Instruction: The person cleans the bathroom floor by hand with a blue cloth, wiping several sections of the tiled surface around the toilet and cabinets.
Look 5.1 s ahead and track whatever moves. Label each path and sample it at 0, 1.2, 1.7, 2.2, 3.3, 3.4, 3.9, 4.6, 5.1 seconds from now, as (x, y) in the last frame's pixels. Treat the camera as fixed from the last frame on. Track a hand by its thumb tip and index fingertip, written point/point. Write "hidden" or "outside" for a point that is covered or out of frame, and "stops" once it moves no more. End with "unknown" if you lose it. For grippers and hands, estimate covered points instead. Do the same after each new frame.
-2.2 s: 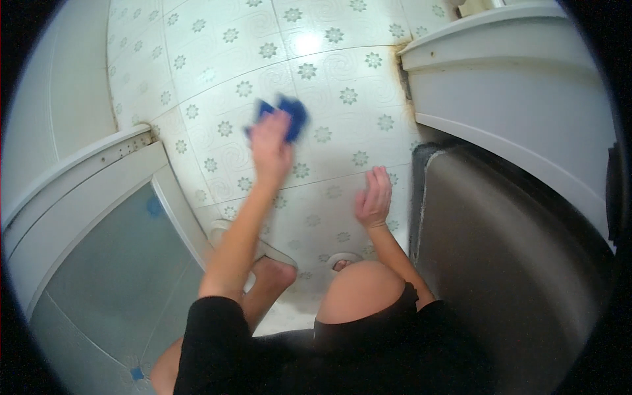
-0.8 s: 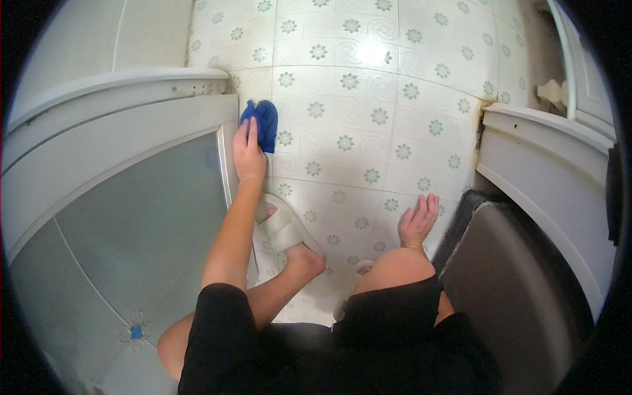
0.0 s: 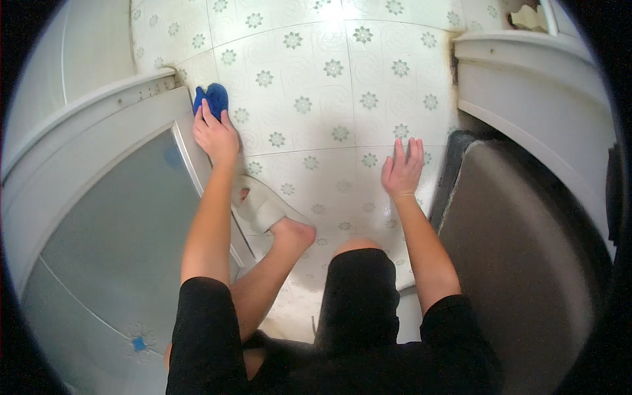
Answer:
blue cloth: (211, 103) (359, 196) (229, 160) (224, 158) (396, 227) (387, 191) (407, 210) (384, 231) (302, 201)
left hand: (225, 112)/(204, 100) (363, 208)/(374, 196) (237, 171)/(221, 158) (236, 159)/(218, 151) (395, 227)/(407, 224) (389, 200)/(401, 196) (407, 225)/(423, 219) (384, 239)/(396, 233) (313, 202)/(304, 194)
right hand: (390, 158)/(398, 140) (397, 144)/(399, 125) (398, 144)/(399, 126) (395, 144)/(396, 126) (389, 251)/(397, 241) (387, 250)/(395, 240) (387, 253)/(396, 243) (391, 248)/(402, 240) (393, 249)/(402, 241)

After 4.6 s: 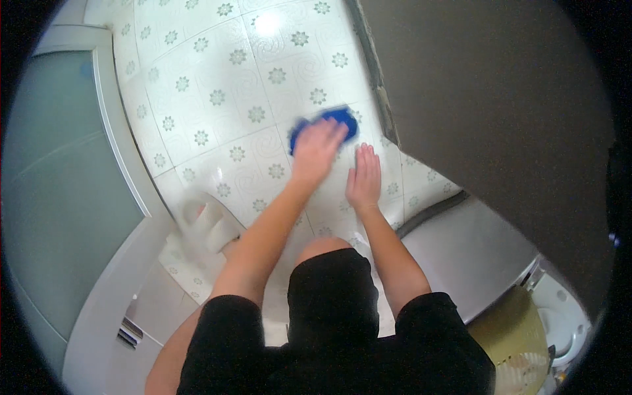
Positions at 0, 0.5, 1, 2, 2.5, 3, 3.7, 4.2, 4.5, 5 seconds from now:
blue cloth: (325, 129) (207, 105) (229, 113) (335, 177) (442, 179) (416, 166) (417, 163) (439, 173) (322, 194) (321, 186)
left hand: (330, 144)/(342, 127) (222, 108)/(206, 90) (228, 129)/(225, 105) (293, 177)/(279, 150) (292, 178)/(280, 151) (288, 180)/(276, 152) (286, 181)/(274, 153) (293, 179)/(282, 152) (289, 178)/(280, 152) (277, 200)/(240, 174)
right hand: (352, 170)/(359, 149) (352, 167)/(359, 148) (361, 169)/(367, 149) (335, 183)/(339, 164) (437, 178)/(450, 181) (405, 172)/(417, 161) (413, 153)/(425, 142) (436, 167)/(447, 159) (306, 202)/(302, 187) (314, 197)/(306, 181)

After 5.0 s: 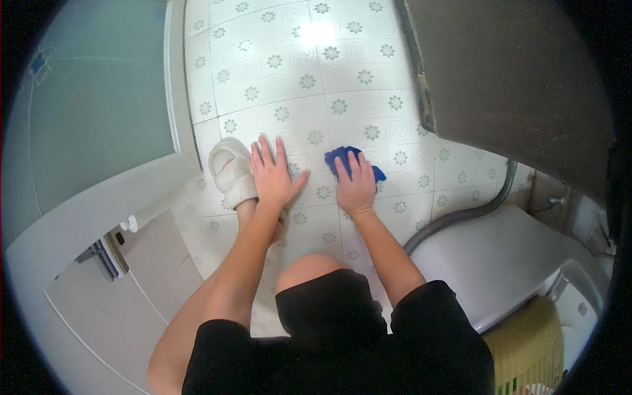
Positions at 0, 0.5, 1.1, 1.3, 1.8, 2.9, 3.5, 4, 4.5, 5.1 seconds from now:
blue cloth: (353, 164) (411, 153) (289, 208) (366, 134) (240, 217) (261, 107) (203, 226) (203, 226) (207, 207) (206, 253)
white plastic bottle: (146, 215) (146, 215) (146, 215) (146, 215) (146, 215) (146, 215) (146, 215) (130, 175) (133, 170) (133, 170)
left hand: (306, 173)/(276, 138) (309, 189)/(277, 145) (253, 210)/(232, 193) (245, 225)/(219, 218) (246, 230)/(220, 222) (253, 225)/(225, 217) (201, 212)/(174, 219) (166, 159)/(149, 160) (239, 193)/(211, 184) (223, 253)/(201, 248)
right hand: (344, 177)/(339, 157) (407, 156)/(416, 138) (309, 215)/(293, 203) (375, 135)/(386, 114) (266, 218)/(250, 213) (272, 102)/(269, 84) (290, 151)/(286, 132) (288, 157)/(280, 138) stops

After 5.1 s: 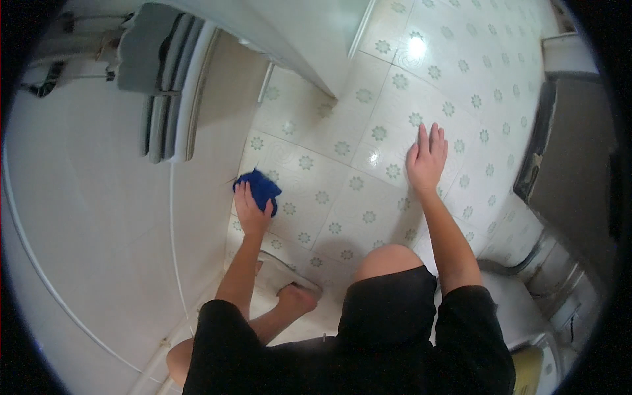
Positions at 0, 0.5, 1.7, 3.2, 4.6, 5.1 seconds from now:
blue cloth: (258, 190) (341, 158) (419, 164) (332, 214) (472, 247) (460, 249)
left hand: (269, 198)/(247, 180) (360, 174)/(359, 152) (418, 178)/(426, 159) (333, 196)/(333, 179) (359, 258)/(362, 237) (356, 258)/(360, 237)
right hand: (418, 145)/(423, 126) (417, 143)/(423, 125) (416, 252)/(438, 245) (390, 286)/(403, 276) (465, 231)/(483, 229) (454, 231)/(470, 228)

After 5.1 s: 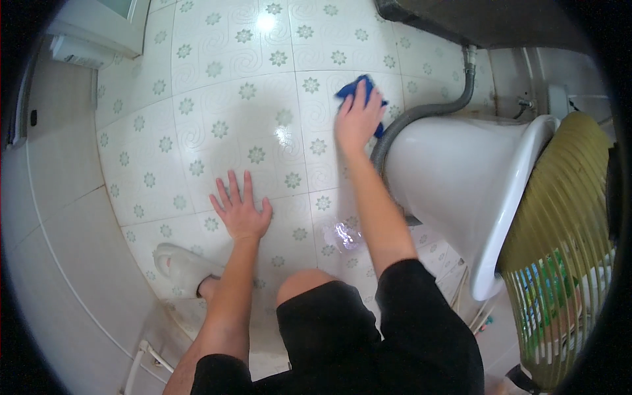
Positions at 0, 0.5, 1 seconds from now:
blue cloth: (362, 99) (360, 111) (378, 99)
right hand: (349, 97)/(364, 81) (347, 109)/(369, 96) (367, 97)/(389, 86)

